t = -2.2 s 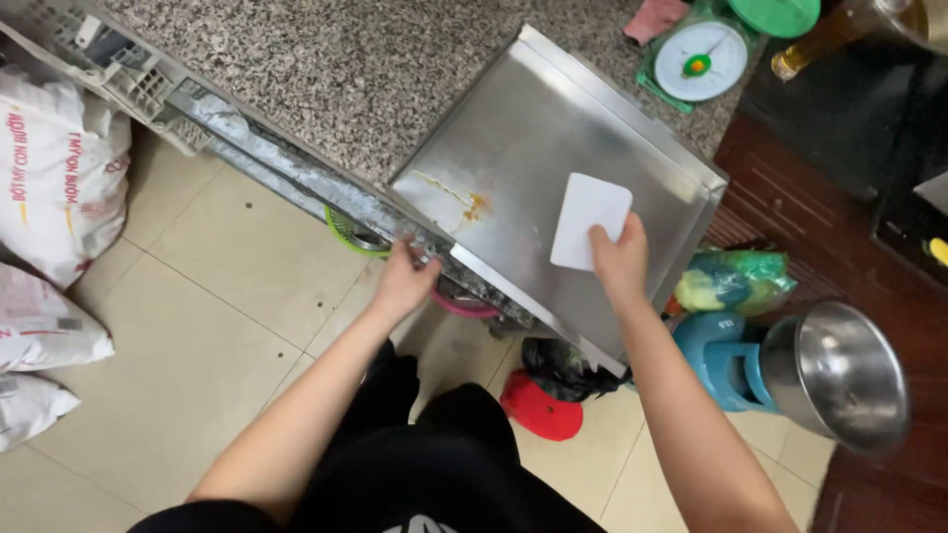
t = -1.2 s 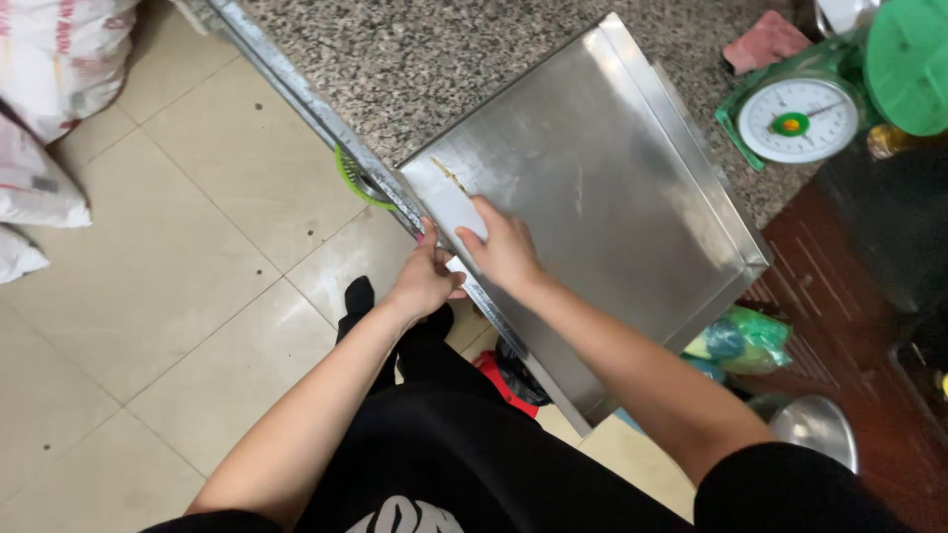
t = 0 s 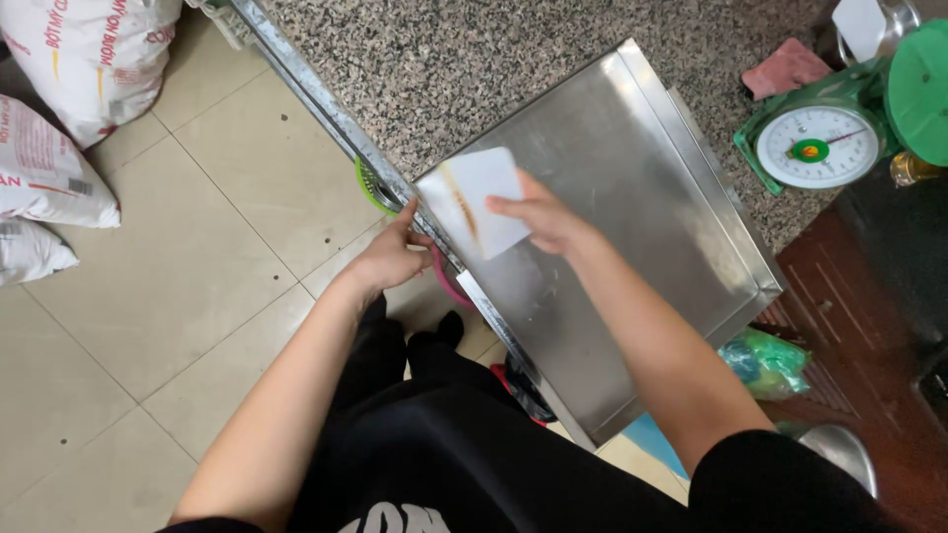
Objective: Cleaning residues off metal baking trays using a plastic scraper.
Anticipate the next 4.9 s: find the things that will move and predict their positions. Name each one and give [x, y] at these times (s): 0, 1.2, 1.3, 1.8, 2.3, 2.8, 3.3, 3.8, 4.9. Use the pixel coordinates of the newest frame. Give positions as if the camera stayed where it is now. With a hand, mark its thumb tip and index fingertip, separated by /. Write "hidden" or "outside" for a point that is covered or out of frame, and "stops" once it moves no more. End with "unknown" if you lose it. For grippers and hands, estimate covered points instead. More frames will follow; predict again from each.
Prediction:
white plastic scraper: [487, 201] outside outside [631, 470] [593, 393] [561, 439] outside [787, 419] [678, 104]
metal baking tray: [600, 240] [600, 240] [600, 240] [600, 240] [600, 240] [600, 240] [600, 240] [600, 240] [641, 278]
left hand: [432, 263]/[409, 205] [602, 531]/outside outside [583, 510]/[586, 497] [581, 481]/[579, 472] [547, 476]/[544, 463] [555, 423]/[561, 412] [560, 179]/[560, 165] [553, 170]/[568, 158]
right hand: [489, 204]/[494, 173] outside outside [632, 477]/[635, 471] [582, 393]/[599, 389] [548, 455]/[565, 445] outside [794, 427]/[807, 421] [686, 113]/[678, 109]

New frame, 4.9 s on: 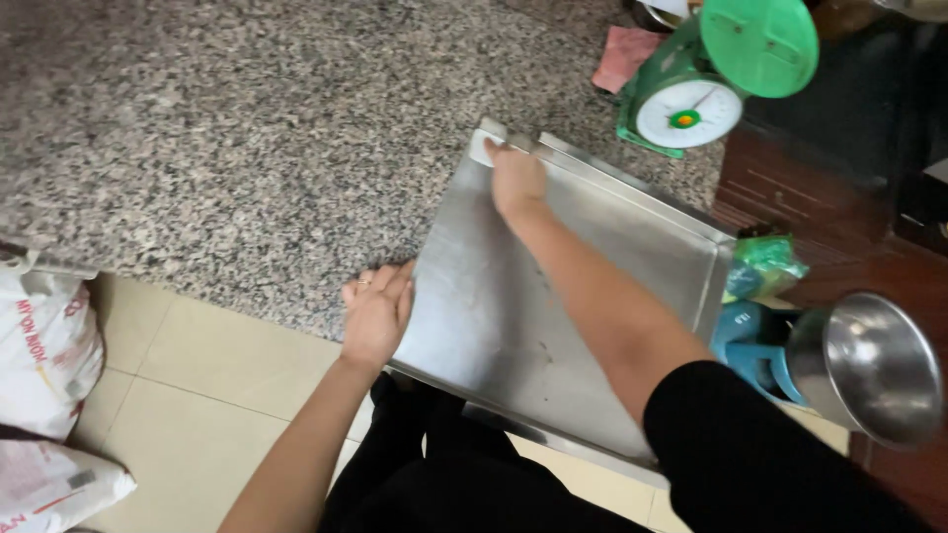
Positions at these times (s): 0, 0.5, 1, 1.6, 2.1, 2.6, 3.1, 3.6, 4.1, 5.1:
white plastic scraper: [489, 148] [436, 320] [676, 305] [559, 205] [495, 351] [697, 318] [614, 240] [539, 412] [667, 308] [582, 380]
left hand: [410, 285]/[418, 262] [408, 281]/[416, 266] [412, 284]/[417, 267] [416, 287]/[420, 266] [415, 286]/[419, 264] [417, 290]/[421, 269] [421, 292]/[426, 271] [424, 289]/[428, 268] [427, 289]/[432, 269] [431, 287]/[436, 267]
right hand: [499, 153]/[493, 149] [443, 329]/[419, 316] [666, 323]/[684, 317] [579, 226]/[571, 200] [518, 361]/[491, 340] [671, 345]/[692, 330] [615, 264]/[617, 253] [571, 423]/[538, 396] [674, 324]/[660, 306] [571, 394]/[586, 374]

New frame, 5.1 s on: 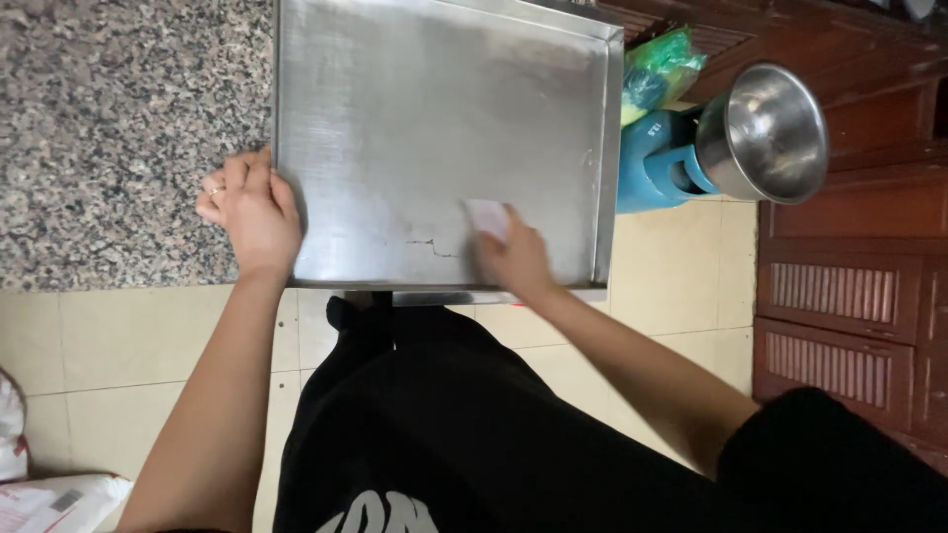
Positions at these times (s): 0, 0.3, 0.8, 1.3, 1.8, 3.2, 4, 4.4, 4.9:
white plastic scraper: [487, 222] [480, 206] [559, 92] [547, 227] [565, 63] [438, 228] [429, 223] [424, 257] [592, 199]
metal baking tray: [444, 145] [446, 144] [440, 148] [436, 136] [437, 141] [444, 143] [452, 152] [447, 139] [423, 121]
left hand: [279, 174]/[276, 149] [279, 173]/[275, 149] [271, 178]/[271, 150] [266, 172]/[268, 142] [268, 176]/[268, 149] [265, 168]/[266, 145] [262, 168]/[262, 142] [264, 161]/[267, 137] [287, 166]/[275, 132]
right hand: [479, 239]/[491, 215] [480, 218]/[499, 186] [583, 94]/[572, 83] [568, 228]/[563, 221] [587, 73]/[583, 53] [440, 237]/[457, 209] [438, 234]/[427, 204] [439, 268]/[426, 246] [620, 216]/[604, 200]

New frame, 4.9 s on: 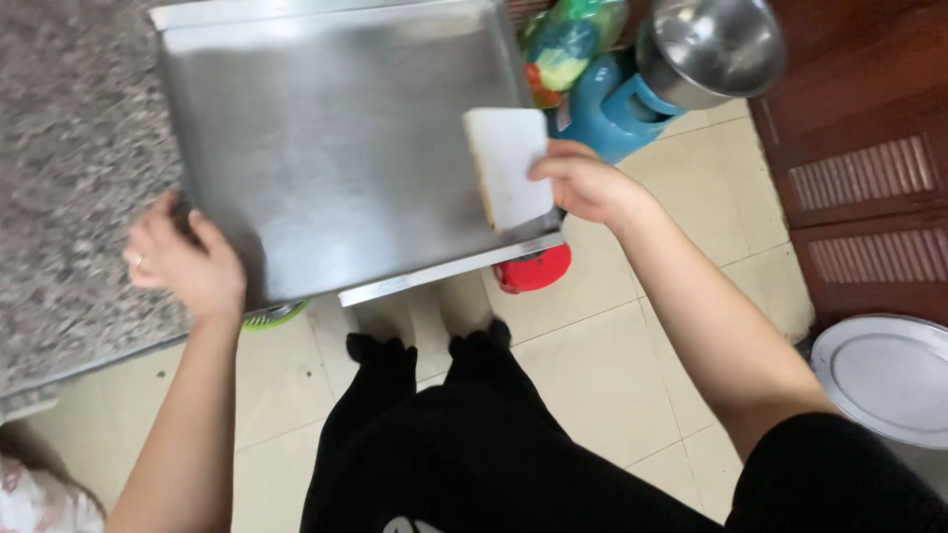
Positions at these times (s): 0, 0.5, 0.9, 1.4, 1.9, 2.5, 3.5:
white plastic scraper: [508, 166] [614, 181] [526, 198] [498, 191] [536, 191] [435, 271] hidden
metal baking tray: [355, 148] [355, 148] [355, 148] [355, 148] [355, 148] [355, 148] [374, 175]
left hand: [208, 220]/[186, 193] [551, 294]/[572, 279] [541, 307]/[541, 288] [499, 331]/[503, 311] [509, 302]/[514, 282] [485, 323]/[487, 301] [449, 287]/[432, 274]
right hand: [539, 174]/[521, 163] [614, 184]/[617, 180] [529, 220]/[531, 183] [489, 204]/[498, 182] [542, 201]/[544, 202] [449, 276]/[446, 280] [704, 302]/[695, 286]

